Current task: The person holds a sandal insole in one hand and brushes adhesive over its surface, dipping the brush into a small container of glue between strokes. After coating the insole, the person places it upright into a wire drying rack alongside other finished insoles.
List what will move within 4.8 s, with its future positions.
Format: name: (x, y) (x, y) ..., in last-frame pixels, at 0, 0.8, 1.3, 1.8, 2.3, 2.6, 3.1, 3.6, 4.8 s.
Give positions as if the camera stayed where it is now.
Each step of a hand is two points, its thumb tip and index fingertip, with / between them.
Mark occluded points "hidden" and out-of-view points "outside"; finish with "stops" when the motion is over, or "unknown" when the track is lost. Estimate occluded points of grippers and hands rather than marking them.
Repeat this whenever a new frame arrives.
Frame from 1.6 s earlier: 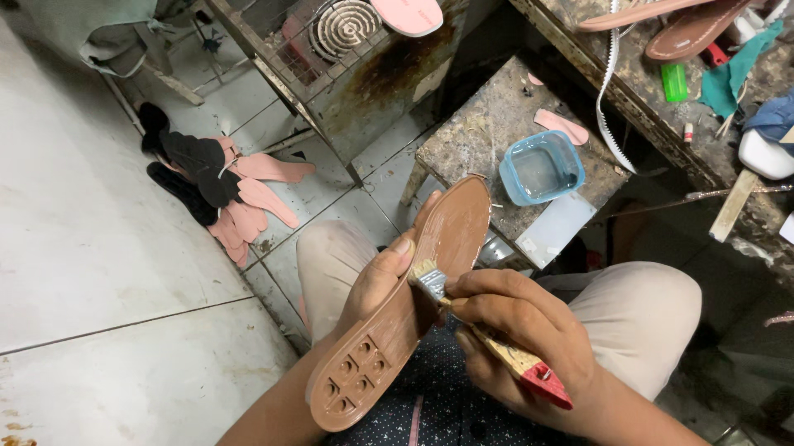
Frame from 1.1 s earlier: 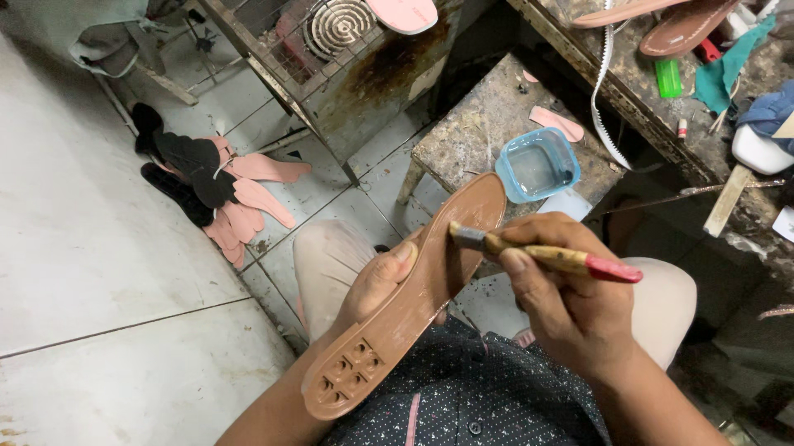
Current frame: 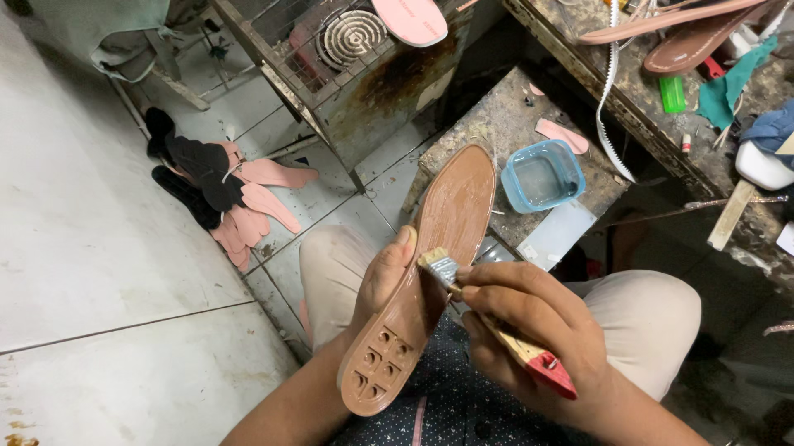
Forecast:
brown sandal sole: (422, 279) (422, 281) (421, 273) (420, 264) (411, 224) (401, 217) (458, 197) (469, 212) (465, 220)
wooden brush with red tip: (499, 327) (490, 338) (480, 363) (488, 341) (559, 171) (586, 170) (575, 246) (543, 268) (517, 311)
left hand: (399, 228)/(449, 223) (402, 233)/(447, 217) (399, 231)/(439, 220) (392, 225)/(432, 221) (367, 240)/(421, 227) (365, 248)/(407, 227) (398, 253)/(437, 207) (400, 261)/(446, 217) (402, 247)/(450, 218)
right hand: (468, 328)/(473, 290) (459, 337)/(462, 300) (447, 359)/(447, 328) (460, 342)/(456, 318) (549, 175)/(561, 174) (569, 173)/(579, 170) (543, 259)/(552, 232) (504, 268)/(516, 248) (476, 306)/(493, 279)

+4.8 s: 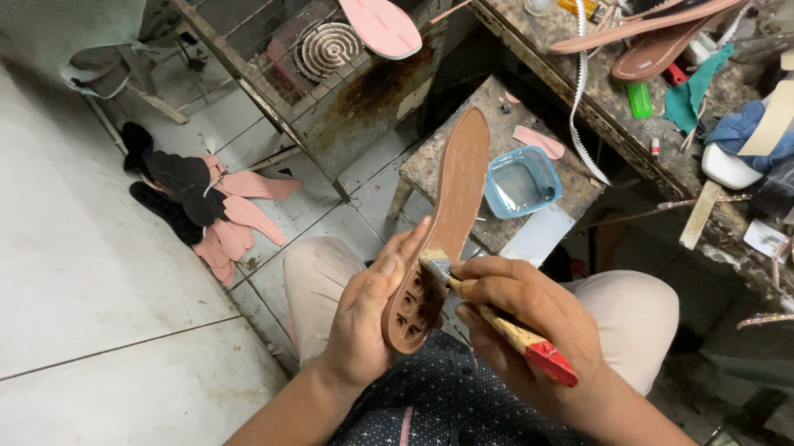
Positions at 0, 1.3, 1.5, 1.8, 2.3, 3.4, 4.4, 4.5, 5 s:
brown sandal sole: (447, 229) (421, 226) (417, 216) (401, 220) (465, 235) (458, 251) (442, 229) (443, 233) (456, 236)
wooden brush with red tip: (499, 318) (547, 174) (532, 171) (545, 183) (551, 309) (508, 360) (533, 294) (529, 307) (538, 286)
left hand: (384, 259)/(431, 227) (365, 233)/(401, 218) (414, 273)/(384, 212) (401, 272)/(366, 214) (433, 332)/(410, 250) (443, 338)/(424, 248) (446, 315)/(428, 267) (438, 323)/(421, 266) (445, 330)/(420, 261)
right hand: (459, 315)/(474, 288) (530, 186)/(539, 181) (516, 185)/(527, 178) (531, 194)/(539, 186) (504, 309)/(509, 281) (456, 343)/(461, 319) (490, 305)/(484, 282) (486, 317)/(483, 292) (489, 294)/(496, 266)

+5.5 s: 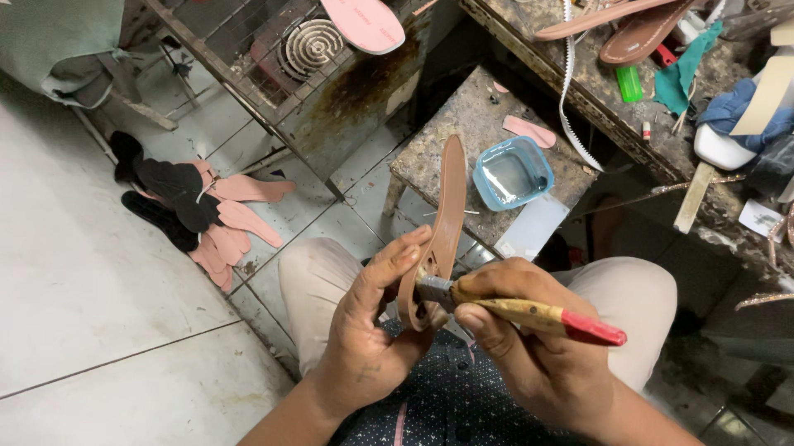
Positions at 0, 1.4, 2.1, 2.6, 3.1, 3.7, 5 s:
brown sandal sole: (444, 235) (455, 247) (422, 284) (416, 289) (443, 282) (431, 290) (431, 282)
wooden brush with red tip: (516, 311) (517, 311) (552, 180) (550, 169) (542, 284) (505, 305) (509, 302)
left hand: (442, 315)/(417, 251) (445, 332)/(419, 247) (414, 327)/(389, 243) (377, 309)/(366, 237) (427, 321)/(415, 236) (428, 325)/(419, 244) (434, 326)/(421, 242)
right hand: (470, 318)/(470, 285) (465, 309)/(472, 278) (523, 191)/(531, 184) (530, 178)/(535, 166) (497, 297)/(498, 265) (456, 310)/(458, 276) (458, 310)/(468, 278)

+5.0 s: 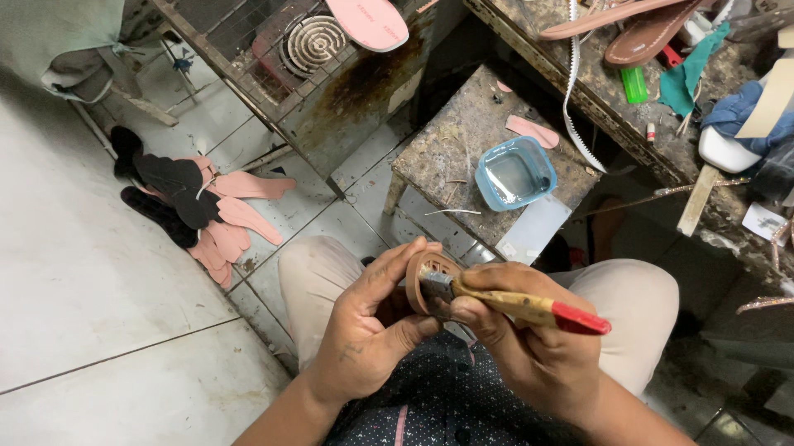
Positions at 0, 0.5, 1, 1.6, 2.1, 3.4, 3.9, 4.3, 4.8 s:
brown sandal sole: (432, 282) (428, 287) (433, 280) (426, 278) (426, 274) (356, 324) (351, 329) (330, 320) (325, 317)
wooden brush with red tip: (511, 304) (511, 314) (503, 334) (496, 329) (499, 339) (475, 276) (451, 311) (528, 260) (532, 165)
left hand: (434, 326)/(422, 242) (437, 326)/(431, 240) (435, 324)/(428, 243) (434, 315)/(428, 238) (429, 313)/(427, 236) (385, 219)/(421, 200) (386, 212)/(419, 203) (355, 199)/(401, 222) (324, 238)/(369, 251)
right hand: (459, 311)/(470, 279) (457, 314)/(474, 280) (449, 328)/(462, 296) (449, 322)/(456, 285) (452, 335)/(454, 299) (436, 269)/(442, 244) (415, 306)/(412, 275) (478, 259)/(489, 239) (512, 177)/(522, 170)

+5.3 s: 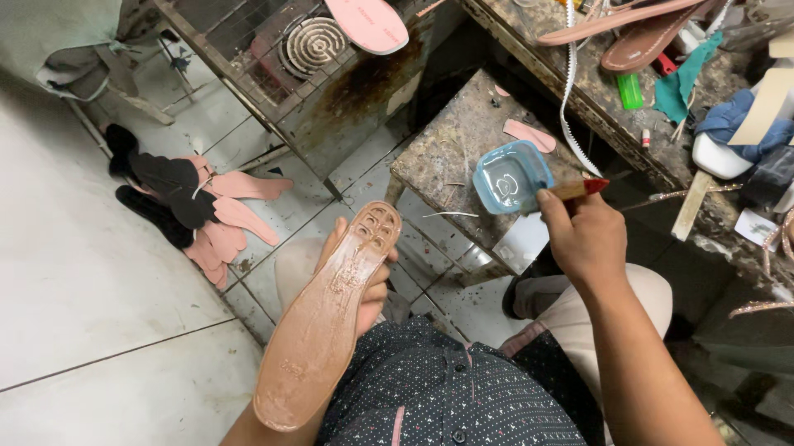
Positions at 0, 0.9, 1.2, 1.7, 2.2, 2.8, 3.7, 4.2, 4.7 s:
brown sandal sole: (329, 315) (357, 328) (360, 325) (363, 327) (360, 319) (362, 316) (366, 318) (358, 317) (364, 320)
wooden brush with red tip: (566, 191) (482, 271) (505, 249) (482, 267) (501, 231) (492, 245) (461, 279) (457, 313) (447, 317)
left hand: (337, 221)/(383, 243) (381, 220)/(422, 212) (389, 230)/(431, 216) (390, 226)/(424, 215) (378, 208)/(415, 211) (383, 203)/(419, 214) (383, 202)/(416, 200) (377, 204)/(405, 203) (383, 202)/(414, 204)
right hand: (542, 194)/(554, 194) (444, 281)/(455, 258) (468, 252)/(478, 229) (444, 272)/(453, 247) (474, 237)/(472, 218) (458, 252)/(463, 229) (423, 283)/(429, 253) (420, 310)/(424, 282) (419, 320)/(415, 284)

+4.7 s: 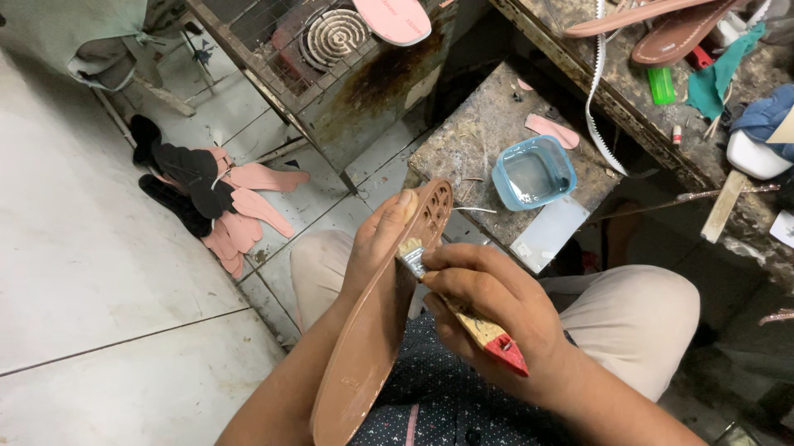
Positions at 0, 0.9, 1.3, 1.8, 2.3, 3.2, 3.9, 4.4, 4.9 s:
brown sandal sole: (378, 312) (357, 334) (358, 331) (356, 317) (372, 310) (407, 244) (400, 267) (406, 281) (408, 308)
wooden brush with red tip: (464, 311) (490, 291) (469, 337) (530, 328) (495, 271) (442, 355) (663, 224) (550, 216) (571, 197)
left hand: (401, 195)/(432, 197) (415, 223)/(460, 228) (417, 225)/(456, 226) (396, 220)/(444, 231) (403, 204)/(439, 225) (373, 206)/(432, 188) (341, 216)/(439, 206) (333, 235)/(448, 228) (346, 239)/(458, 272)
right hand: (435, 313)/(433, 277) (458, 304)/(455, 245) (418, 378)/(407, 308) (496, 327)/(486, 297) (477, 283)/(475, 257) (415, 350)/(410, 325) (637, 225)/(638, 206) (539, 224)/(557, 214) (507, 292)/(553, 192)

